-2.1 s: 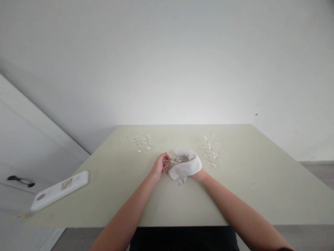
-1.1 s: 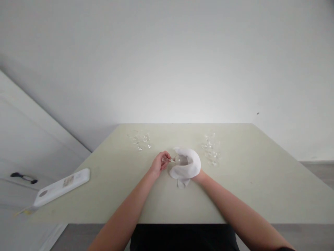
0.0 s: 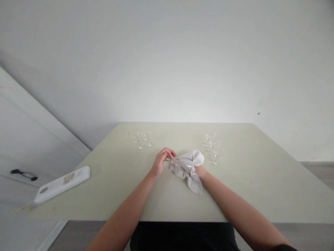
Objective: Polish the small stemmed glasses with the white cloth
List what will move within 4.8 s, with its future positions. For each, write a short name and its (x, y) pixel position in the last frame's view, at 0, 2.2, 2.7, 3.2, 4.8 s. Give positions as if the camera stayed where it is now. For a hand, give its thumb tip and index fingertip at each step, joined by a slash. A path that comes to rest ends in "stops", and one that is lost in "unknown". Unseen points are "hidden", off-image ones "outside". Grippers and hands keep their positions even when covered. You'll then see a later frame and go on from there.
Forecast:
white cloth: (189, 169) (193, 159) (188, 172) (185, 175) (185, 176)
small clear stemmed glass: (180, 164) (184, 155) (177, 160) stops
left hand: (167, 153)/(172, 158) (178, 157)/(177, 161) (176, 161)/(175, 154) (174, 161)/(179, 151) (177, 168)/(181, 157)
right hand: (183, 169)/(182, 166) (190, 157)/(186, 152) (176, 172)/(175, 165) (178, 171)/(175, 172) (177, 173)/(175, 174)

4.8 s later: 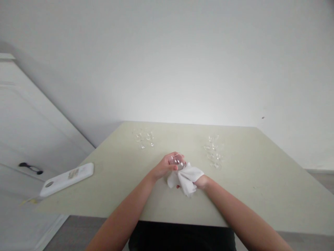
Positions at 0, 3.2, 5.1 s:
white cloth: (186, 178) (183, 197) (183, 180)
small clear stemmed glass: (177, 163) (179, 156) (202, 141)
left hand: (178, 169)/(183, 159) (181, 164)/(180, 159) (157, 146)/(149, 146)
right hand: (178, 174)/(176, 175) (175, 202)/(169, 191) (184, 174)/(178, 174)

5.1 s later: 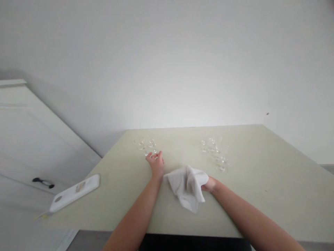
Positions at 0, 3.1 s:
small clear stemmed glass: (153, 146) (186, 161)
left hand: (160, 152)/(152, 153) (173, 156)/(179, 158)

